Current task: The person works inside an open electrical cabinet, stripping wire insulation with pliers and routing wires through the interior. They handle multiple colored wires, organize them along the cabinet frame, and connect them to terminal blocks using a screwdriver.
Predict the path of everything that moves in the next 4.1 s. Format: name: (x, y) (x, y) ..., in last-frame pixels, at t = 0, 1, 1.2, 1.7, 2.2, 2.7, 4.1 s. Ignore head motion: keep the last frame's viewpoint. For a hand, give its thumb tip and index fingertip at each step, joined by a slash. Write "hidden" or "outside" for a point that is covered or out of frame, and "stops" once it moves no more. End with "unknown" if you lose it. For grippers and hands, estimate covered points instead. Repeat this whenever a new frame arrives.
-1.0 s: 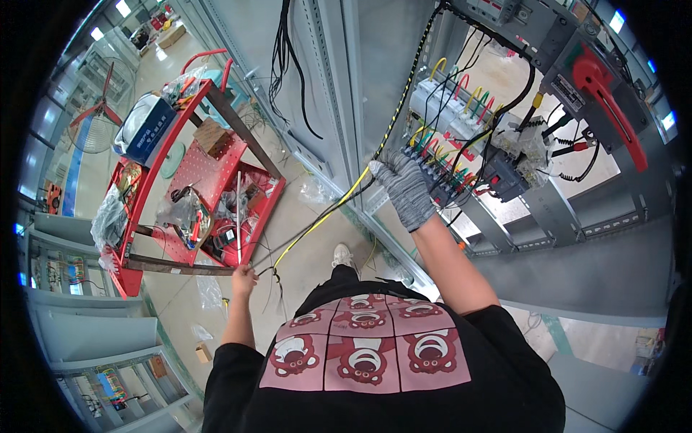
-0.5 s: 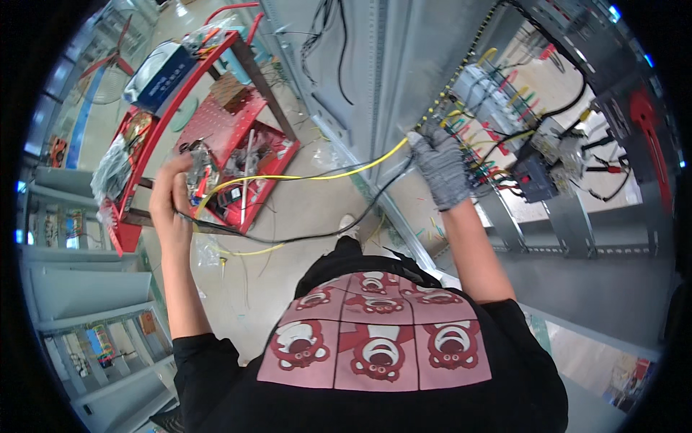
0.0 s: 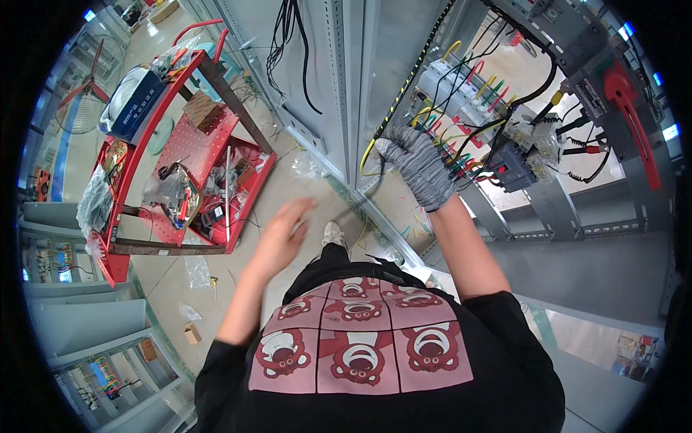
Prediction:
yellow and black wire bundle: (369, 150) (393, 138) (378, 170) (378, 177) (389, 140) (354, 187) (341, 159)
black spiral cable wrap: (368, 196) (385, 162) (389, 195) (405, 195) (382, 177) (328, 225) (339, 201)
left hand: (306, 228)/(314, 203) (384, 171)/(368, 168) (380, 202)/(373, 194) (380, 158)/(396, 151) (369, 182)/(358, 180) (265, 288)/(270, 279) (256, 209)/(260, 202)
right hand: (381, 145)/(375, 138) (386, 155)/(384, 162) (389, 159)/(389, 163) (395, 162)/(392, 155) (373, 152)/(374, 158) (373, 158)/(366, 160) (354, 148)/(355, 142)

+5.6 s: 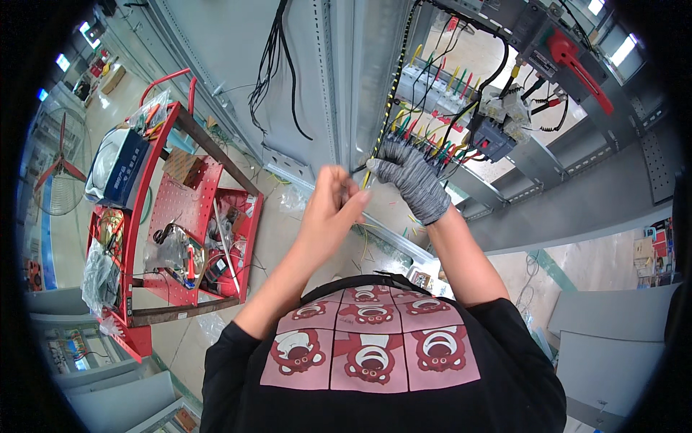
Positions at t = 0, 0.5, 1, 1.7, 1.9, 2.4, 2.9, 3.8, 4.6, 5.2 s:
yellow and black wire bundle: (369, 173) (355, 183) (357, 188) (359, 195) (357, 193) (351, 179) (356, 179) (356, 175) (330, 198) (349, 189)
black spiral cable wrap: (358, 169) (379, 217) (359, 245) (378, 230) (363, 232) (364, 215) (391, 227) (366, 191) (333, 262) (374, 223)
left hand: (363, 192)/(356, 204) (375, 246)/(367, 240) (285, 306)/(289, 301) (329, 253)/(336, 261) (330, 254)/(337, 258) (352, 171)/(354, 161) (367, 227)/(363, 220) (359, 204)/(346, 205) (246, 288)/(250, 290) (346, 185)/(350, 173)
right hand: (369, 164)/(366, 158) (370, 159)/(369, 166) (367, 163)/(368, 168) (372, 164)/(369, 166) (367, 161)/(363, 161) (359, 164)/(352, 159) (365, 167)/(359, 167) (353, 162)/(353, 173) (350, 173)/(346, 173) (361, 179)/(358, 171)

